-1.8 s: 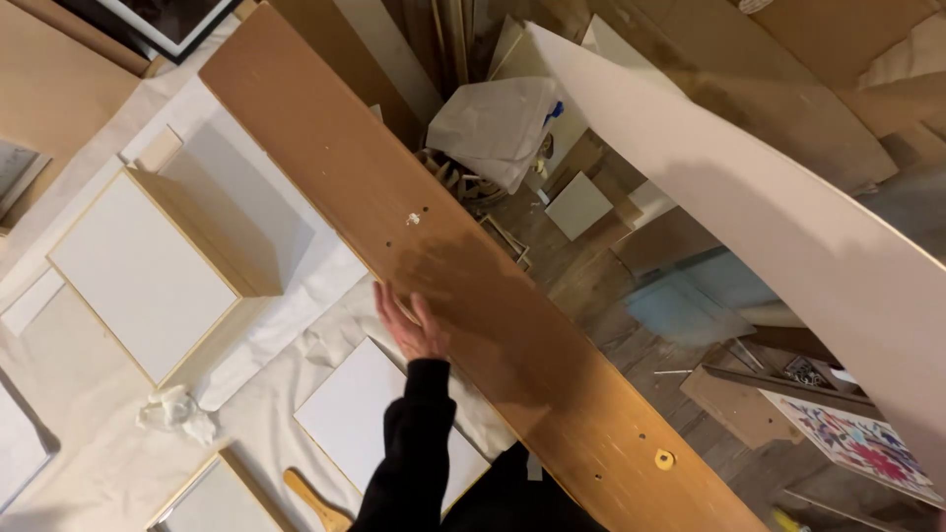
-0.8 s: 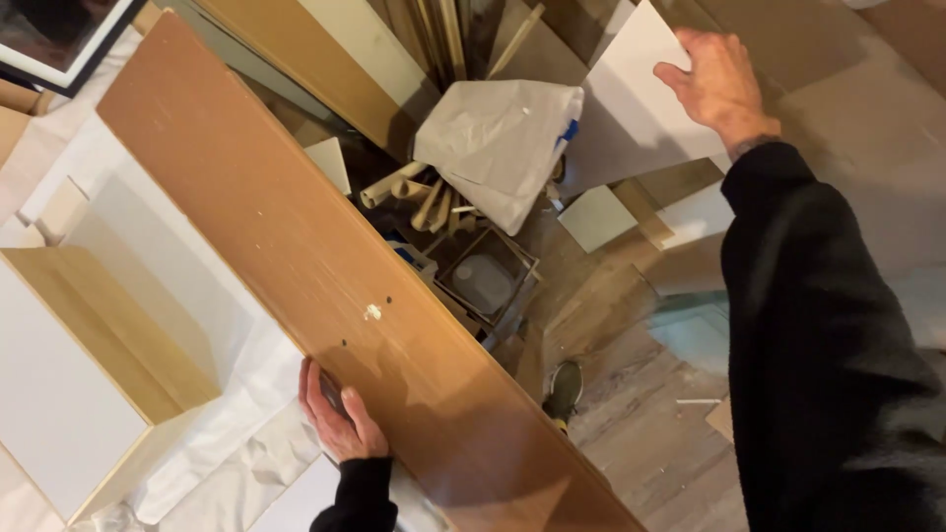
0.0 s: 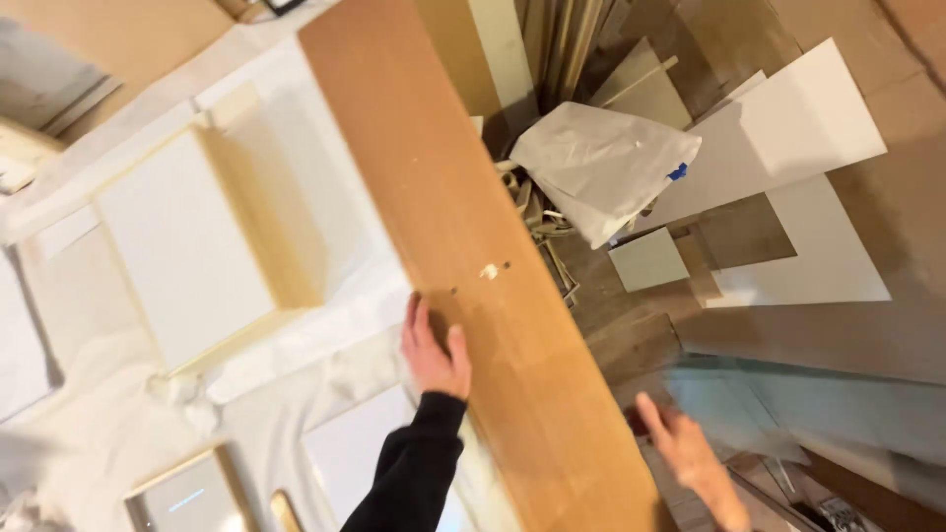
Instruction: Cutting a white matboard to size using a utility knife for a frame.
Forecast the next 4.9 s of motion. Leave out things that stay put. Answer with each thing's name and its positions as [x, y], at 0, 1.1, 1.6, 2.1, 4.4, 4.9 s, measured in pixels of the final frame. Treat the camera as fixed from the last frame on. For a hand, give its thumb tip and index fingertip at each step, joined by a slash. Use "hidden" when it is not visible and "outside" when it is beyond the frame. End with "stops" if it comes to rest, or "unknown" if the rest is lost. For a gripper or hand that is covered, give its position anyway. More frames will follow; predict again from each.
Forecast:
long brown wooden board: [488, 288] [554, 366] outside hidden outside outside
left hand: [452, 331]/[418, 303] [450, 310]/[475, 310] outside outside outside outside
right hand: [646, 398]/[641, 403] outside outside unknown

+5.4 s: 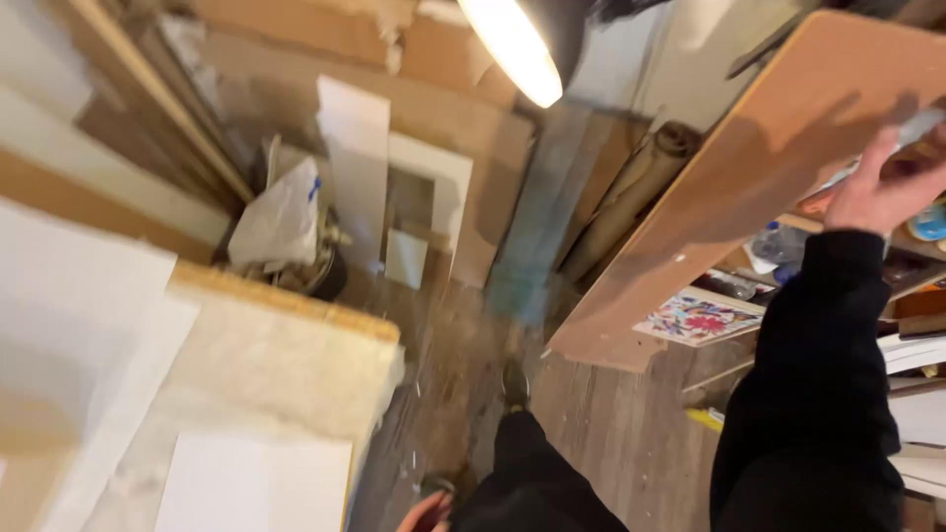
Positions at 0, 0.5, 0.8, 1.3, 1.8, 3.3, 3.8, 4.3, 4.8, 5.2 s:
long brown wooden board: [724, 192] [719, 169] [743, 159] [745, 161] [730, 161] [672, 283] stops
white paper sheet: [259, 485] [259, 485] [259, 485] [259, 485] [259, 485] [259, 485] [259, 485] outside outside outside
left hand: [456, 500]/[450, 473] [674, 151]/[657, 136] [713, 157]/[691, 137] [727, 147]/[705, 117] [708, 166]/[678, 123] outside outside outside outside outside
right hand: [857, 136]/[899, 120] [829, 126]/[811, 126] [841, 139]/[815, 135] [832, 142]/[814, 140] [827, 154]/[821, 154] unknown

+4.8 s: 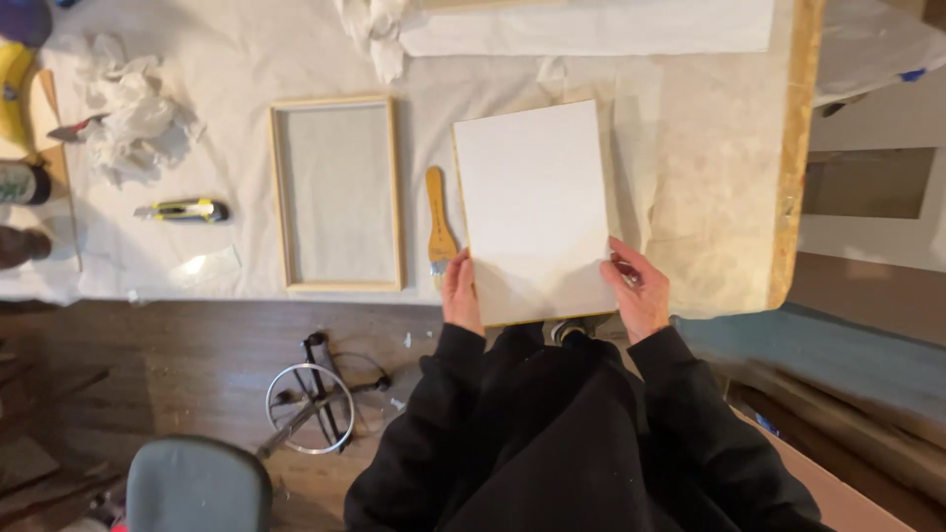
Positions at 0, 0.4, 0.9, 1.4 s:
white paper sheet: [535, 211] [544, 215] [591, 200] [580, 217]
yellow phone artwork with white matboard backing: hidden [471, 234] [384, 215] [331, 256]
left hand: [466, 262]/[472, 251] [466, 266]/[475, 255] [340, 299]/[344, 281] [300, 348]/[297, 331]
right hand: [604, 268]/[612, 242] [606, 269]/[615, 250] [630, 267]/[638, 256] [630, 270]/[641, 253]

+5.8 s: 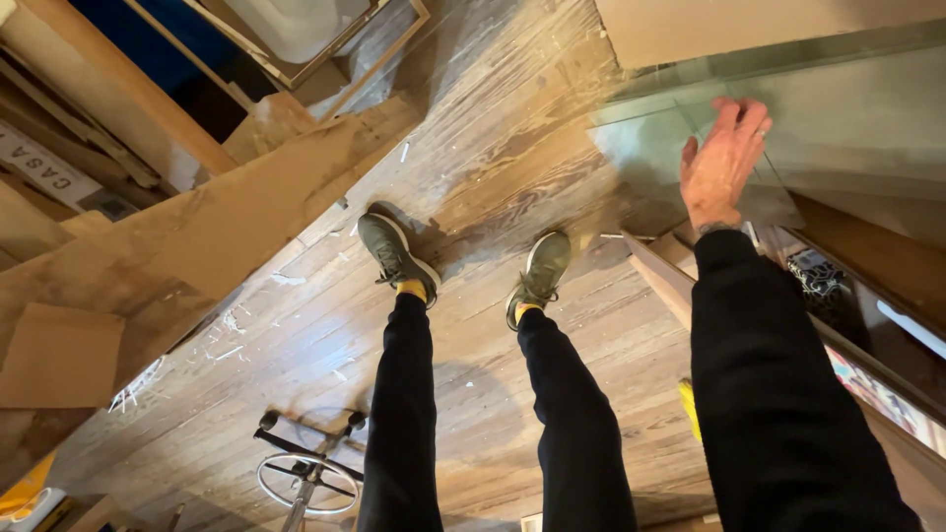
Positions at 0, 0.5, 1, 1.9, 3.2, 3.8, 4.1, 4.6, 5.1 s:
clear glass pane: [695, 163] [754, 123] [827, 55] outside outside stops
right hand: [691, 147]/[715, 107] [738, 161]/[747, 149] unknown

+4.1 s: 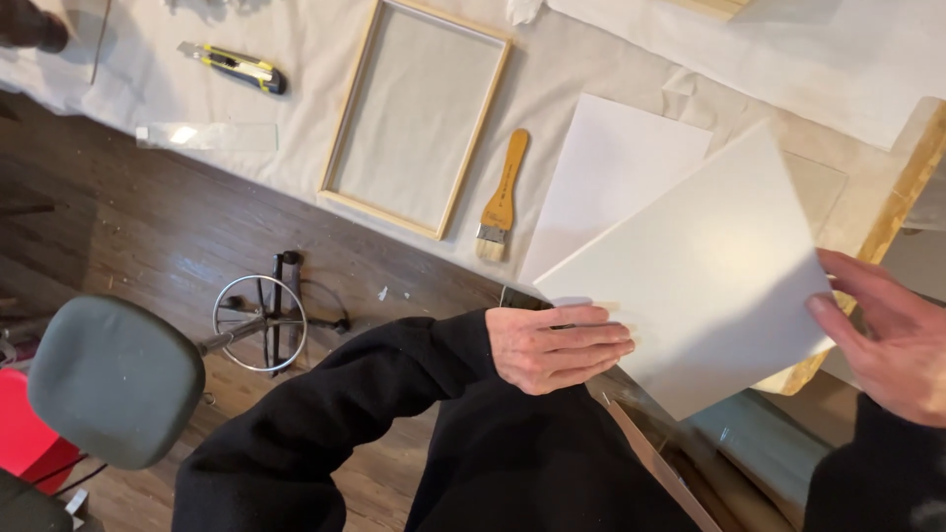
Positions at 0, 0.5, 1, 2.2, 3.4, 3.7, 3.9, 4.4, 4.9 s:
yellow phone artwork with white matboard backing: [695, 273] [704, 287] [651, 236] [653, 267] [653, 267] [653, 267] [653, 267] [667, 288] [667, 273]
yellow and black utility knife: [236, 68] [236, 68] [236, 68] [261, 50] [764, 387] [801, 411] [804, 409] [850, 433] [781, 418]
left hand: [587, 355]/[621, 345] [605, 274]/[616, 235] [719, 214]/[736, 179] [261, 22]/[235, 59] [766, 471]/[743, 365] [795, 496]/[785, 388] [793, 491]/[791, 388] [765, 398]/[808, 314] [708, 375]/[779, 307]
right hand: [811, 302]/[811, 254] [743, 354]/[775, 324] [650, 331]/[645, 308] [621, 307]/[612, 295] [792, 410]/[776, 389] [828, 430]/[810, 408] [830, 424]/[813, 407] [832, 419]/[843, 419] [780, 414]/[804, 409]

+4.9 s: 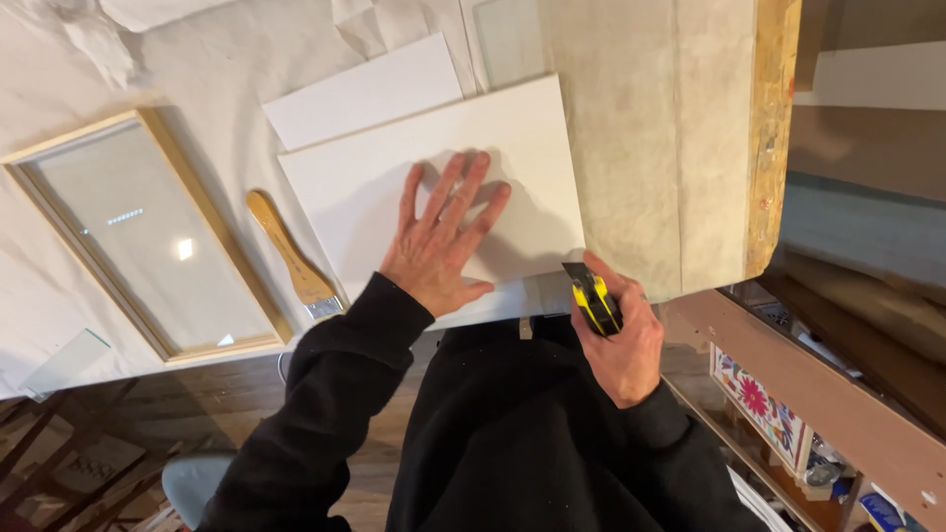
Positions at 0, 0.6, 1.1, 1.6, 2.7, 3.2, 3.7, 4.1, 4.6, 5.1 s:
yellow and black utility knife: [593, 299] [679, 309] [652, 314] [594, 221] [567, 112] [569, 120] [565, 123] [567, 128] [564, 133] [567, 140]
left hand: [493, 299]/[504, 186] [557, 256]/[526, 119] [561, 250]/[526, 104] [556, 251]/[528, 107] [572, 243]/[542, 102] [571, 245]/[542, 102] [569, 243]/[542, 96] [563, 240]/[539, 96] [558, 238]/[538, 91] [556, 236]/[536, 89]
right hand: [576, 303]/[597, 283] [641, 305]/[675, 300] [631, 327]/[680, 284] [600, 238]/[626, 177] [571, 170]/[581, 95] [575, 173]/[583, 97] [575, 172]/[581, 97] [575, 173]/[581, 100] [574, 177]/[580, 104] [571, 186]/[579, 112]

